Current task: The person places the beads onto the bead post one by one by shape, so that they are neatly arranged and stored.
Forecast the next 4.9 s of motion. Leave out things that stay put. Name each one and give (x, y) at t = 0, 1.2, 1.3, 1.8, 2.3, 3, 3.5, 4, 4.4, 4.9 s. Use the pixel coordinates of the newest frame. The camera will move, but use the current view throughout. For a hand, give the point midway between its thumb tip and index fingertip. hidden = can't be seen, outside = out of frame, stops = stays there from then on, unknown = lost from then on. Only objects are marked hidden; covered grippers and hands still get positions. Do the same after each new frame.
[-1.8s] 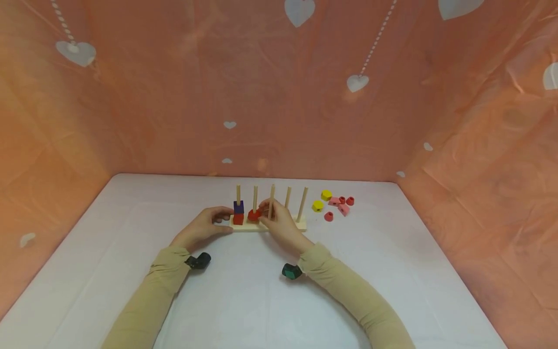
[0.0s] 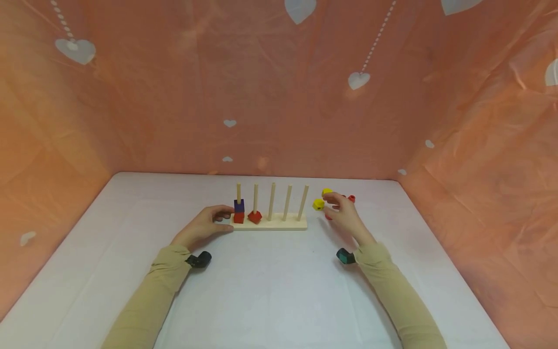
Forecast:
yellow wooden bead: (319, 205) (318, 204) (318, 204) (318, 205) (318, 208) (318, 181) (297, 166) (267, 175) (255, 180) (255, 188)
right hand: (320, 202) (315, 204) (315, 204) (315, 205) (315, 207) (316, 181) (297, 167) (265, 175) (254, 178) (252, 186)

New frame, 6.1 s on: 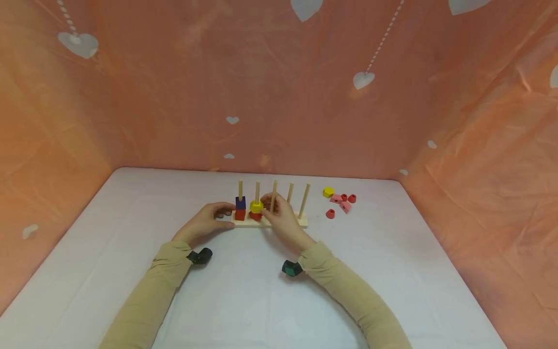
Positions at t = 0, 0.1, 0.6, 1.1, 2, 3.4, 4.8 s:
yellow wooden bead: (328, 192) (328, 192) (328, 192) (328, 192) (327, 192) (328, 194) (319, 154)
right hand: (258, 206) (259, 205) (275, 217) (315, 201) (325, 189) (323, 193) (317, 154)

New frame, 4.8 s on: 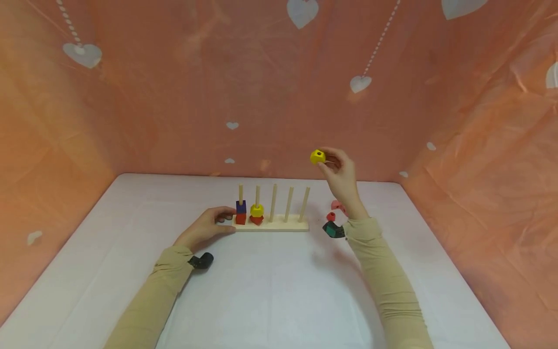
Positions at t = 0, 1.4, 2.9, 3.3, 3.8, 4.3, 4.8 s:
yellow wooden bead: (317, 157) (258, 182) (257, 202) stops
right hand: (315, 157) (255, 181) (286, 216) (322, 211) (330, 214) (328, 217) (327, 218)

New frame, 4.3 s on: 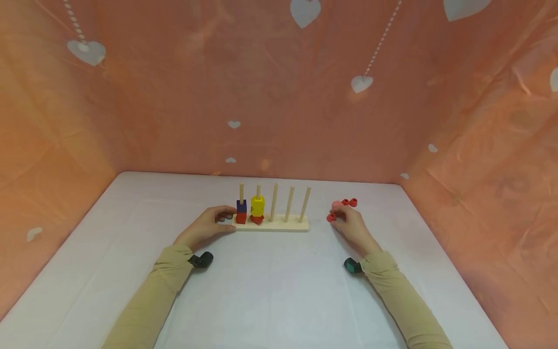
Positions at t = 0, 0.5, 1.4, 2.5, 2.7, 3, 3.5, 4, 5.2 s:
small red round bead: (331, 218) (331, 217) (321, 176) (277, 183) (276, 185) (275, 189) (275, 197) (273, 212) (272, 220)
right hand: (328, 217) (328, 218) (317, 177) (272, 184) (272, 186) (272, 189) (275, 192) (270, 213) (292, 220)

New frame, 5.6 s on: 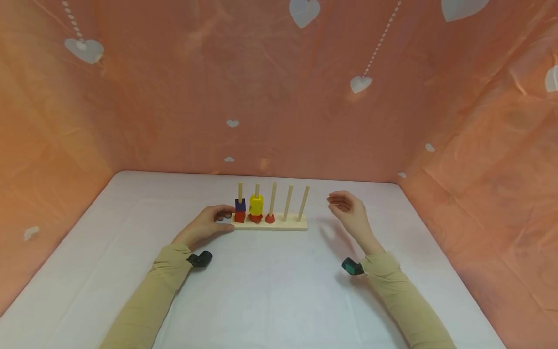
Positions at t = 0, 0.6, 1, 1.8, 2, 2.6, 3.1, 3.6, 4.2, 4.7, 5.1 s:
small red round bead: (351, 201) (351, 201) (352, 200) (353, 203) (355, 204) (337, 175) (291, 175) (276, 180) (273, 199) (271, 212) (271, 213)
right hand: (326, 201) (349, 195) (348, 199) (349, 205) (350, 202) (334, 176) (286, 177) (272, 181) (272, 193) (269, 208) (276, 210)

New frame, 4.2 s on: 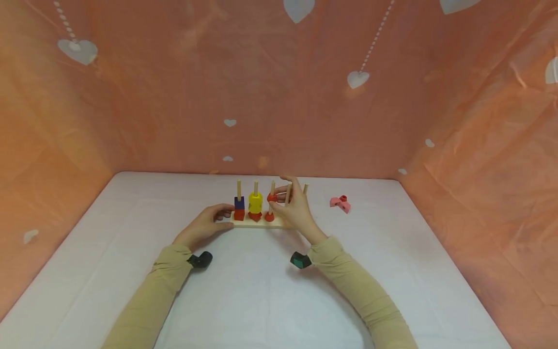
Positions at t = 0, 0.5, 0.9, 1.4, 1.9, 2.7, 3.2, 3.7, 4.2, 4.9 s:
small red round bead: (272, 198) (270, 211) stops
small red round bead: (344, 198) (344, 198) (344, 198) (344, 198) (344, 198) (343, 197) (344, 197) (343, 198) (343, 197) (320, 162)
right hand: (271, 191) (268, 207) (275, 209) (301, 207) (340, 187) (339, 194) (339, 197) (338, 197) (338, 195) (317, 161)

